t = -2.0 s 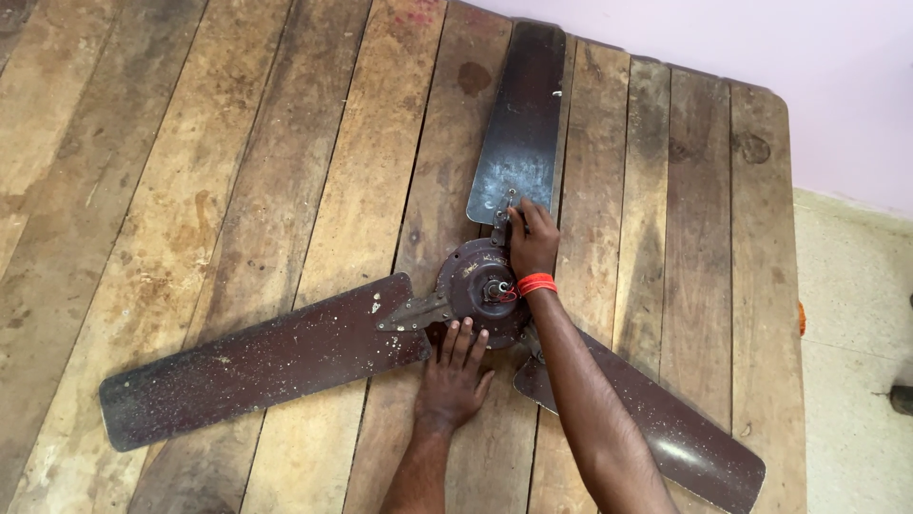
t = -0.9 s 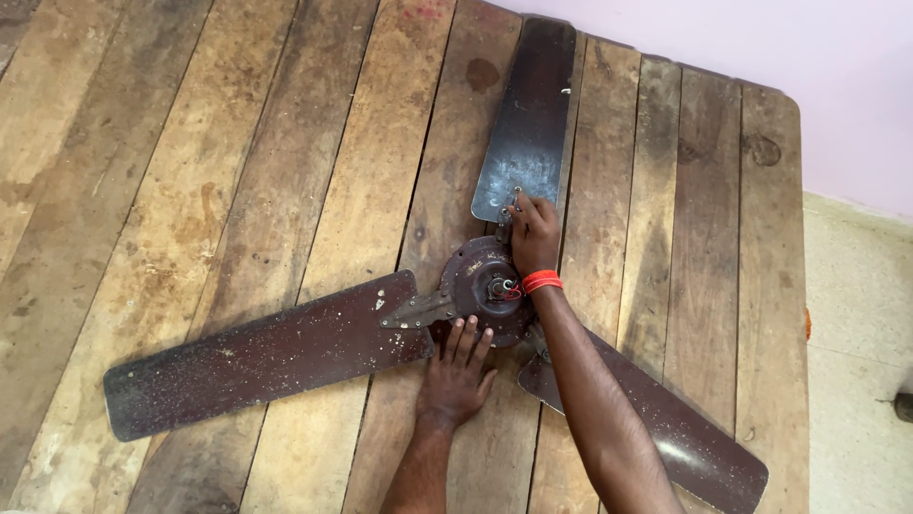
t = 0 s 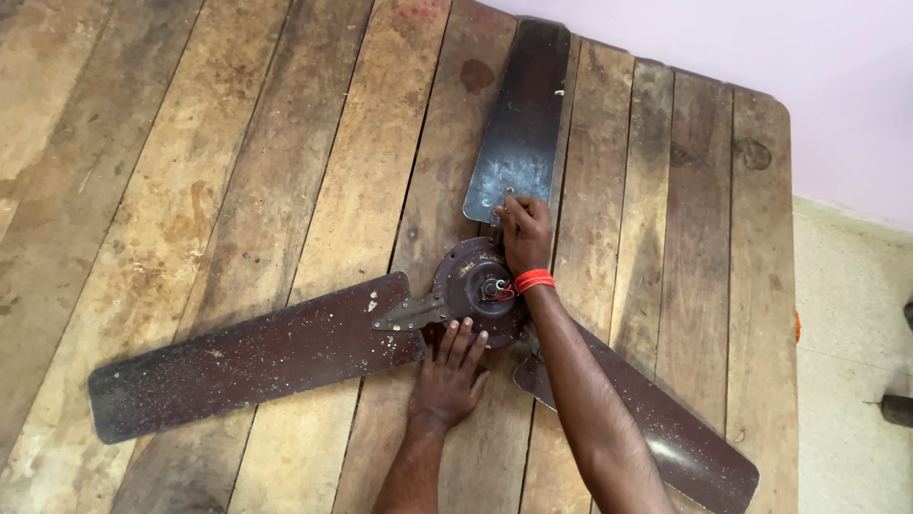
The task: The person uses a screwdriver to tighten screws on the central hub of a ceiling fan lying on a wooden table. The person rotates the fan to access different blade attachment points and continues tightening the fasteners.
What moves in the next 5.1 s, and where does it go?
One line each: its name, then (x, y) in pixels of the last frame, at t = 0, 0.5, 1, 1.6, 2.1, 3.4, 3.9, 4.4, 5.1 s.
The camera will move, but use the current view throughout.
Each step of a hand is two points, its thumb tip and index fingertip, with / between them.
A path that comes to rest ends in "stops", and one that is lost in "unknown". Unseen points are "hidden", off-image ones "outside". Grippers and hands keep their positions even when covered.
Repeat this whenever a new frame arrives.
small screwdriver: (506, 213) (507, 211) (509, 208) (519, 217) (528, 215) (537, 242) stops
right hand: (499, 209)/(507, 198) (502, 208)/(509, 195) (503, 208)/(512, 197) (511, 210)/(519, 202) (527, 207)/(534, 196) (529, 239)/(540, 225) (526, 240)/(540, 224) (528, 241)/(547, 214) (524, 240)/(538, 217)

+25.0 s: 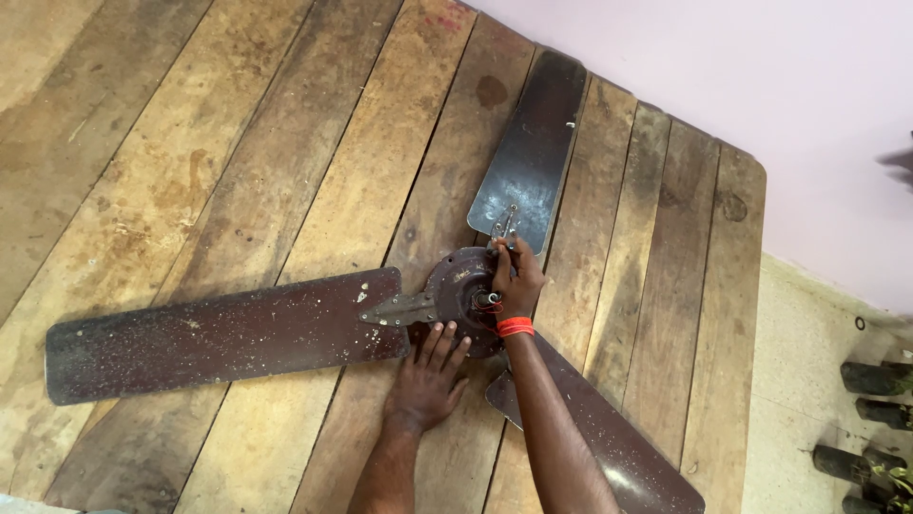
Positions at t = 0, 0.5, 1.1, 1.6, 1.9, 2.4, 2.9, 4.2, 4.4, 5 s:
small screwdriver: (509, 250) (511, 251) (555, 296) (543, 348) (542, 348) (532, 342) (530, 345) (518, 338) stops
right hand: (503, 246)/(510, 235) (504, 249)/(520, 232) (543, 293)/(550, 290) (535, 343)/(536, 343) (533, 342)/(538, 343) (529, 339)/(537, 358) (535, 349)/(534, 354) (529, 349)/(536, 352) (518, 342)/(531, 347) (524, 344)/(526, 347)

